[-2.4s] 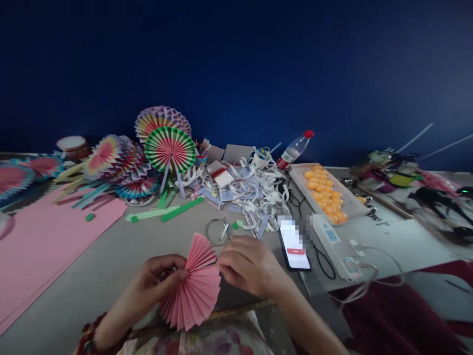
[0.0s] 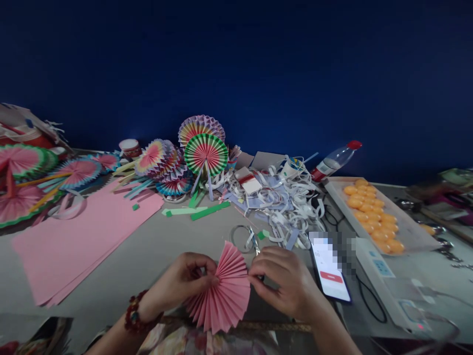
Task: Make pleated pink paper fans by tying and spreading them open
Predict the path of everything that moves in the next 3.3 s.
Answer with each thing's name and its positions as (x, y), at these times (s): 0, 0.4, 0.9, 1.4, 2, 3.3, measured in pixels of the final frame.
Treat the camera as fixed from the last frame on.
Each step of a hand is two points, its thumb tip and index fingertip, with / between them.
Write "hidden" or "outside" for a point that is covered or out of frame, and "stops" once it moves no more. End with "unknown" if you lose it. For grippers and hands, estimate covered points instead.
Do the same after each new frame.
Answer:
pink pleated paper fan: (222, 289) (221, 291) (222, 291) (221, 291) (222, 277) (211, 271)
left hand: (221, 277)/(215, 285) (221, 279)/(212, 287) (222, 279)/(212, 287) (220, 278)/(213, 286) (213, 263)/(219, 262) (211, 269)/(219, 266)
right hand: (252, 274)/(251, 280) (252, 274)/(252, 282) (251, 275)/(249, 279) (250, 274)/(248, 280) (248, 269)/(245, 275) (228, 268)/(221, 276)

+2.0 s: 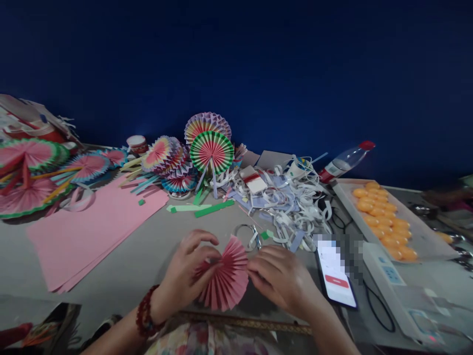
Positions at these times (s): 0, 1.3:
pink pleated paper fan: (225, 275) (214, 268)
right hand: (251, 268)/(249, 274) (231, 266)/(225, 274)

